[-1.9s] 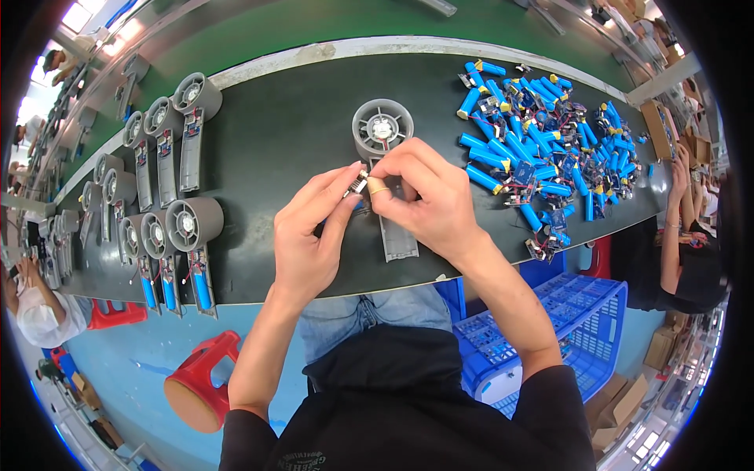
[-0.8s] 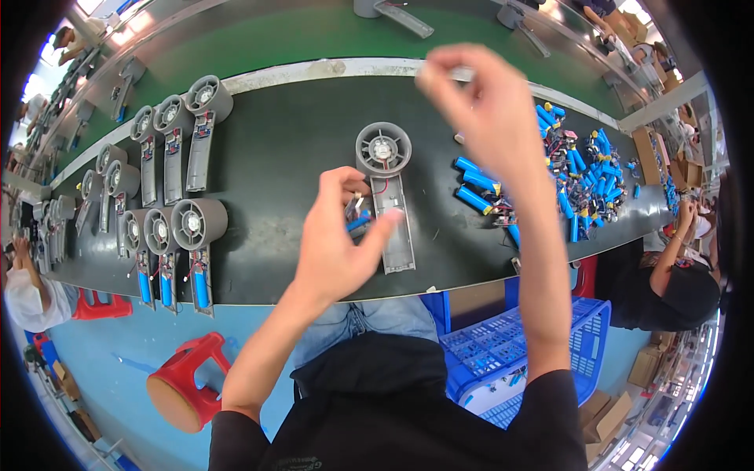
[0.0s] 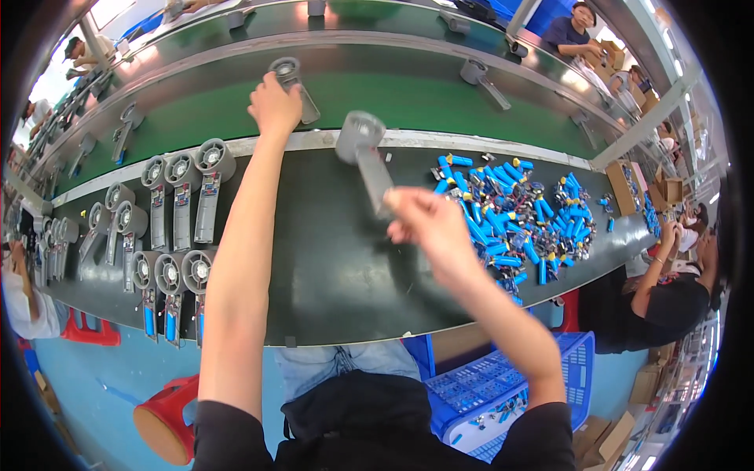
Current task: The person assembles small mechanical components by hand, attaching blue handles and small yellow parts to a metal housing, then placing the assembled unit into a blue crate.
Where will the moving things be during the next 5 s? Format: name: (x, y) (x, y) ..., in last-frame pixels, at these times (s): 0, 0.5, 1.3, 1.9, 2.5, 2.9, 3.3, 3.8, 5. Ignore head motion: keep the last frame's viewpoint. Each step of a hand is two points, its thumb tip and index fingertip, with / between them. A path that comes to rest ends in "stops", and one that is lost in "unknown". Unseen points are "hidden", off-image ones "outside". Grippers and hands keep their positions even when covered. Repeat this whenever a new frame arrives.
gray fan housing: (295, 85) (164, 142) stops
gray fan housing: (365, 153) (363, 238) (363, 237) (363, 237) (363, 237) (363, 237) (363, 237) (363, 237) (350, 155)
gray fan housing: (481, 80) (481, 80) (481, 80) (481, 80) (481, 80) (481, 80) (481, 80) (481, 80) (402, 67)
blue battery with circuit board: (289, 163) (239, 139) stops
blue battery with circuit board: hidden hidden (344, 336) (334, 269) (327, 259) (325, 271) (328, 271) (341, 264) (342, 222)
left hand: (291, 84)/(269, 73) (380, 215)/(362, 176) (357, 247)/(354, 218) (347, 254)/(349, 242) (333, 256)/(335, 230) (342, 263)/(344, 237) (342, 264)/(344, 235) (336, 262)/(348, 238) (339, 169)/(327, 148)
right hand: (389, 196)/(382, 199) (480, 161)/(464, 139) (386, 266)/(381, 247) (365, 253)/(359, 243) (360, 251)/(356, 237) (355, 254)/(353, 241) (356, 253)/(356, 243) (359, 254)/(362, 248) (415, 83)/(432, 96)

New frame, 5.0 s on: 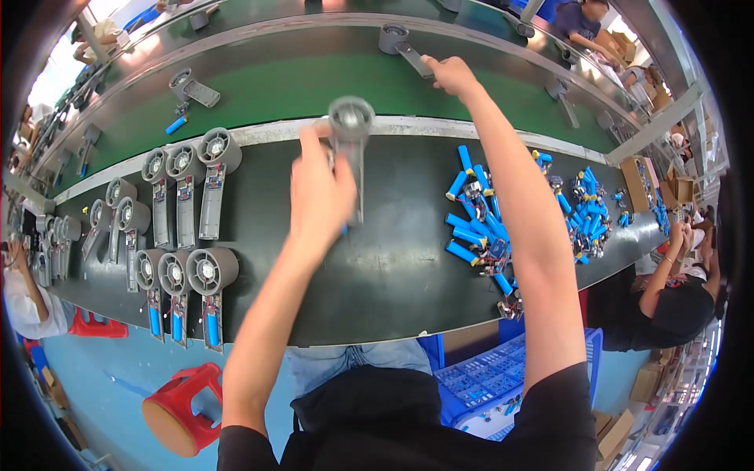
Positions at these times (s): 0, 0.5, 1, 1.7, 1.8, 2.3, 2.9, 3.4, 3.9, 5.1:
gray fan housing: (350, 147) (266, 94) stops
gray fan housing: (403, 47) (383, 112) (366, 240) stops
blue battery with circuit board: (344, 227) (263, 111) stops
blue battery with circuit board: hidden hidden (498, 188) (505, 184) (467, 197) (355, 222) (308, 277) (323, 276) (338, 282) (344, 271)
left hand: (339, 159)/(325, 136) (347, 74)/(318, 60) (371, 221)/(354, 178) (363, 212)/(356, 175) (374, 238)/(380, 219) (366, 272)/(398, 253) (299, 244)/(321, 238) (336, 247)/(346, 227) (342, 243)/(344, 237) (343, 257)/(348, 235)
right hand: (417, 64)/(436, 77) (417, 140)/(416, 151) (499, 192)/(490, 175) (515, 177)/(505, 181) (481, 188)/(470, 193) (385, 208)/(362, 221) (370, 263)/(362, 247) (363, 247)/(362, 239) (357, 250)/(359, 239) (361, 244)/(364, 240)

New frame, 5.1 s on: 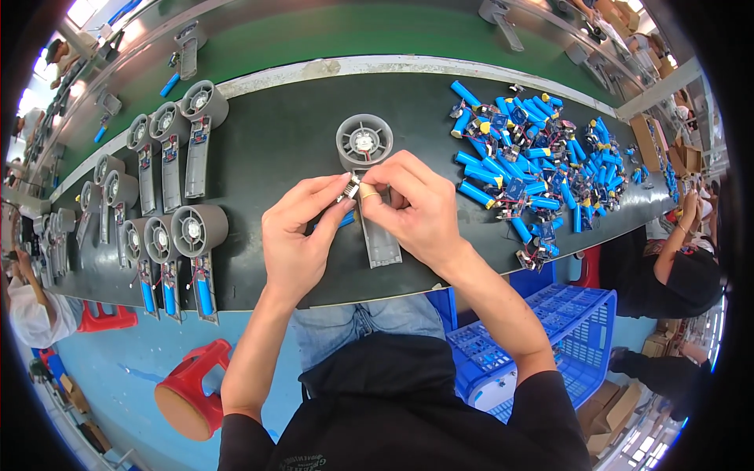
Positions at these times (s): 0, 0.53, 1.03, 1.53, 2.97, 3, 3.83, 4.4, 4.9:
gray fan housing: (369, 172) (369, 172) (369, 172) (380, 151) (159, 50) stops
gray fan housing: (500, 20) (500, 20) (500, 20) (479, 8) (377, 180) stops
blue battery with circuit board: (346, 214) (349, 214) (347, 220) (348, 173) (146, 87) stops
blue battery with circuit board: hidden hidden hidden hidden (555, 94) (562, 95) (387, 220) (347, 202) (353, 200)
left hand: (345, 204)/(350, 178) (348, 206)/(351, 177) (345, 209)/(355, 183) (360, 164)/(340, 132) (380, 161)/(367, 108) (380, 161)/(367, 109) (381, 211)/(379, 205) (342, 196)/(343, 187) (341, 197)/(344, 191)
right hand: (365, 188)/(368, 182) (368, 186)/(371, 182) (371, 192)/(371, 185) (483, 22)/(496, 34) (522, 105)/(518, 78) (527, 100)/(523, 72) (409, 203)/(394, 192) (368, 196)/(358, 183) (363, 201)/(363, 190)

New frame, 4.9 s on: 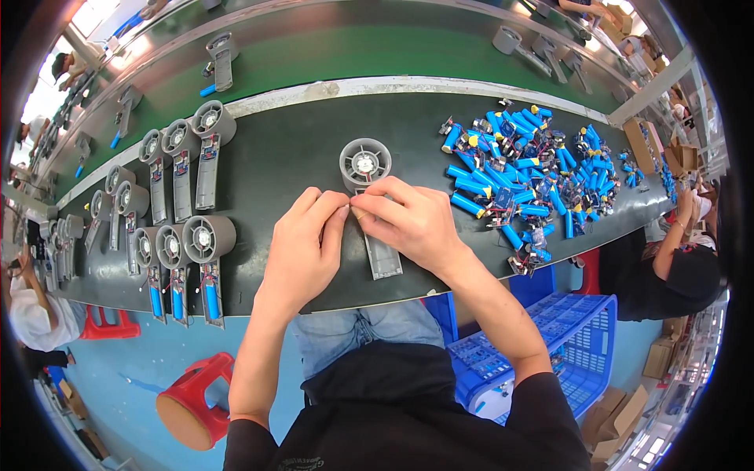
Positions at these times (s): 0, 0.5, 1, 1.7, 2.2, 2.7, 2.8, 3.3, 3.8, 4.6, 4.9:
gray fan housing: (370, 191) (370, 191) (370, 191) (370, 191) (377, 169) (293, 32) (285, 22) (224, 58) stops
gray fan housing: (516, 46) (516, 46) (516, 46) (516, 46) (478, 31) (464, 32) (458, 29) (375, 204) (368, 205) stops
blue battery with circuit board: (349, 207) (340, 229) (348, 227) (340, 240) (354, 189) (290, 145) (276, 136) (212, 94) stops
blue battery with circuit board: hidden hidden hidden hidden (453, 135) (453, 135) (453, 135) (453, 138) (389, 222) (346, 241) (352, 227)
left hand: (341, 209)/(343, 204) (344, 222)/(341, 191) (345, 223)/(349, 193) (347, 228)/(361, 203) (368, 193)/(356, 161) (296, 48)/(283, 34) (303, 35)/(281, 21) (384, 200)/(371, 151) (401, 188)/(387, 118) (366, 239)/(364, 229) (350, 233)/(351, 225)
right hand: (362, 213)/(361, 202) (361, 205)/(367, 198) (364, 207)/(367, 200) (371, 213)/(371, 207) (492, 48)/(499, 36) (479, 65)/(497, 68) (473, 67)/(494, 74) (448, 126)/(444, 113) (427, 173)/(411, 144) (380, 227)/(378, 225) (372, 219)/(364, 211)

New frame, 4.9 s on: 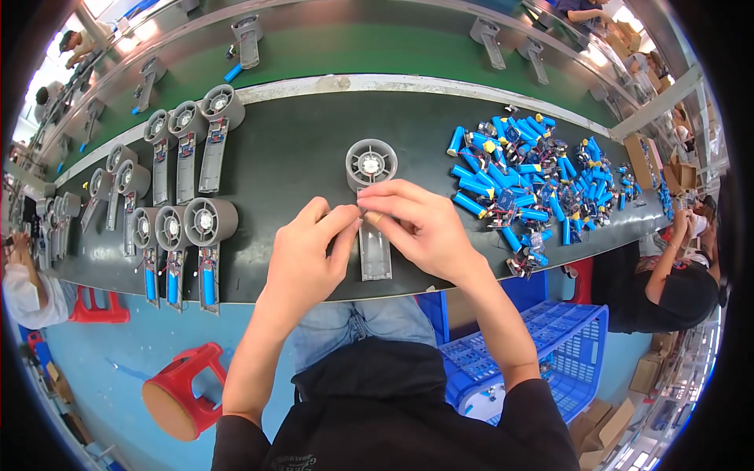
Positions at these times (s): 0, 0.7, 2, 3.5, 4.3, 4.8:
gray fan housing: (372, 194) (372, 194) (372, 194) (308, 32) (282, 19) (282, 19)
gray fan housing: (487, 39) (487, 39) (487, 39) (411, 33) (377, 184) (377, 182)
blue battery with circuit board: (357, 219) (351, 236) (347, 239) (294, 32) (260, 54) (260, 54)
blue battery with circuit board: hidden hidden hidden hidden (471, 154) (457, 168)
left hand: (354, 225)/(355, 217) (339, 222)/(347, 187) (356, 231)/(364, 200) (305, 36)/(291, 23) (389, 175)/(387, 120) (445, 178)/(437, 133)
right hand: (377, 213)/(369, 204) (367, 214)/(370, 206) (372, 215)/(377, 209) (417, 53)/(418, 72) (472, 145)/(477, 133) (466, 171)/(466, 152)

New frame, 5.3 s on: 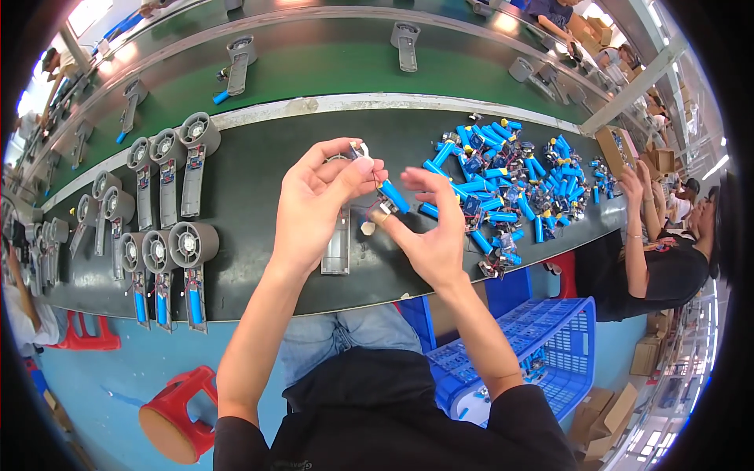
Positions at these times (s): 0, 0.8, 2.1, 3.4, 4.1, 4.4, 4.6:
gray fan housing: (337, 221) (337, 221) (337, 221) (337, 221) (337, 221) (337, 221) (350, 208)
blue battery with circuit board: (391, 194) (387, 201) (315, 230) (324, 227) (317, 246) (318, 245) (314, 237)
blue battery with circuit board: (375, 215) (401, 216) (420, 226) stops
left hand: (366, 161)/(364, 143) (371, 202)/(368, 163) (334, 231)/(324, 224) (321, 228)/(325, 200) (320, 233)/(329, 209) (322, 231)/(330, 207) (310, 200)/(325, 185)
right hand: (376, 226)/(402, 165) (431, 193)/(430, 180) (371, 217)/(361, 207) (342, 215)/(344, 209) (342, 220)/(343, 212) (340, 221)/(344, 208) (354, 232)/(367, 201)

